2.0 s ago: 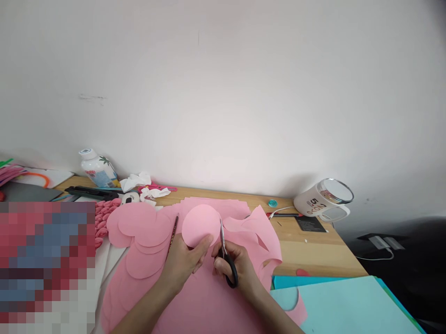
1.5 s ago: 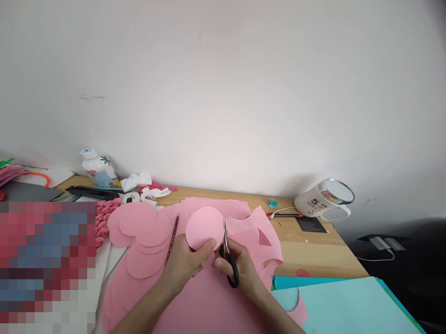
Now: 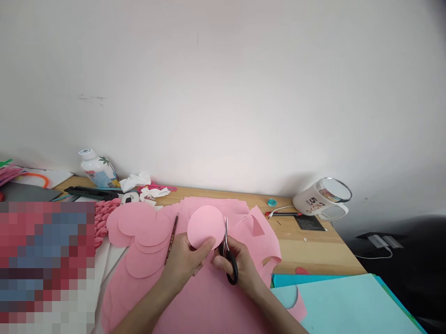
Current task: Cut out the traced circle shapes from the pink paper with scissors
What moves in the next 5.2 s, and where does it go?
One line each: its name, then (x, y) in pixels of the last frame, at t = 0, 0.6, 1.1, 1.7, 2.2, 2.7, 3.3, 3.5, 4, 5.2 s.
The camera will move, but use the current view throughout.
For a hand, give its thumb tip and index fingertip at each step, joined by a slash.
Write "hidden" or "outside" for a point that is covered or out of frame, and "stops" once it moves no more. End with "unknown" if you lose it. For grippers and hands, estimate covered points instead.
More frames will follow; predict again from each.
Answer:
black-handled scissors: (227, 250) (227, 251) (228, 249) (228, 248) (234, 243) (235, 242) (235, 241) (236, 240) (238, 239) (252, 247)
pink paper circle: (206, 227) (206, 230) (207, 227) (155, 218) (145, 227) (145, 234) stops
pink paper sheet with traced circles and cut edges: (260, 252) (260, 252) (260, 252) (260, 252) (260, 252) (260, 252) (260, 252) (260, 252) (263, 250) (218, 240)
left hand: (214, 239)/(201, 261) (213, 241)/(201, 258) (213, 238)/(197, 258) (181, 215)/(182, 221) (178, 217)/(178, 218) (178, 222)/(178, 219) (183, 222)/(185, 221) (189, 225)/(192, 224) (215, 240)/(208, 234) (211, 235)/(201, 247)
right hand: (212, 261)/(218, 258) (213, 257)/(217, 256) (216, 253)/(220, 260) (215, 249)/(220, 257) (226, 236)/(223, 246) (227, 234)/(224, 242) (229, 232)/(224, 240) (229, 232)/(224, 240) (231, 231)/(228, 236) (262, 249)/(239, 243)

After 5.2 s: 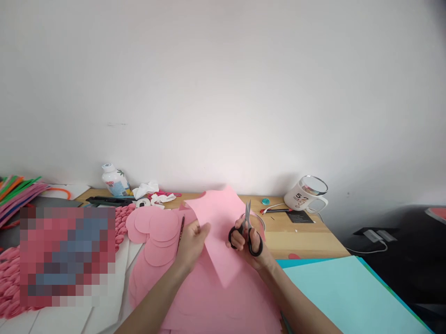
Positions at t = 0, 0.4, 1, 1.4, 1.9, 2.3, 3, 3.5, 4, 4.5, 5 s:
black-handled scissors: (246, 229) (225, 248) (225, 244) (224, 243) (228, 241) stops
pink paper sheet with traced circles and cut edges: (220, 228) (196, 211) (194, 208) (200, 208) stops
left hand: (215, 224)/(207, 235) (174, 204)/(178, 206) (179, 206)/(180, 203) (210, 220)/(209, 220) (214, 224)/(212, 216) (215, 228)/(214, 219) (216, 226)/(213, 213) (216, 228)/(211, 213) (215, 228)/(211, 211) (215, 228)/(212, 213) (215, 228)/(212, 217)
right hand: (253, 229)/(237, 228) (226, 262)/(217, 256) (215, 255)/(216, 251) (213, 252)/(216, 246) (215, 248)/(224, 250) (216, 246)/(228, 248) (215, 246)/(221, 241) (219, 250)/(216, 231) (218, 247)/(219, 238) (217, 246)/(228, 245) (215, 245)/(229, 248)

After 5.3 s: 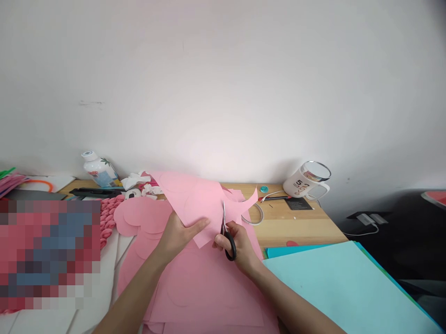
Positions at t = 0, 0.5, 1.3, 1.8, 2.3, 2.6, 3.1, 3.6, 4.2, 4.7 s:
right hand: (210, 236)/(221, 237) (212, 237)/(215, 229) (212, 237)/(218, 233) (211, 236)/(218, 234) (212, 235)/(218, 232) (211, 236)/(219, 232) (214, 236)/(220, 233) (214, 237)/(222, 238) (213, 235)/(221, 234) (213, 234)/(218, 226)

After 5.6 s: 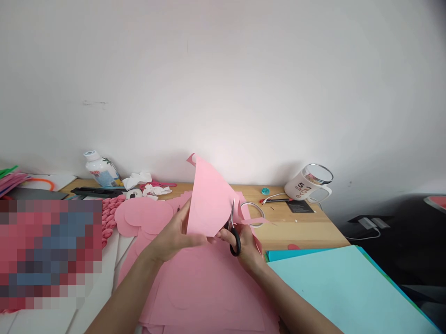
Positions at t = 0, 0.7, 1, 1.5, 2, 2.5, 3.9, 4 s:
black-handled scissors: (232, 228) (224, 232) (223, 233) (228, 231) stops
right hand: (218, 227)/(223, 234) (222, 233)/(217, 245) (219, 236)/(211, 234) (216, 236)/(219, 234) (218, 237)/(222, 235) (218, 236)/(224, 236) stops

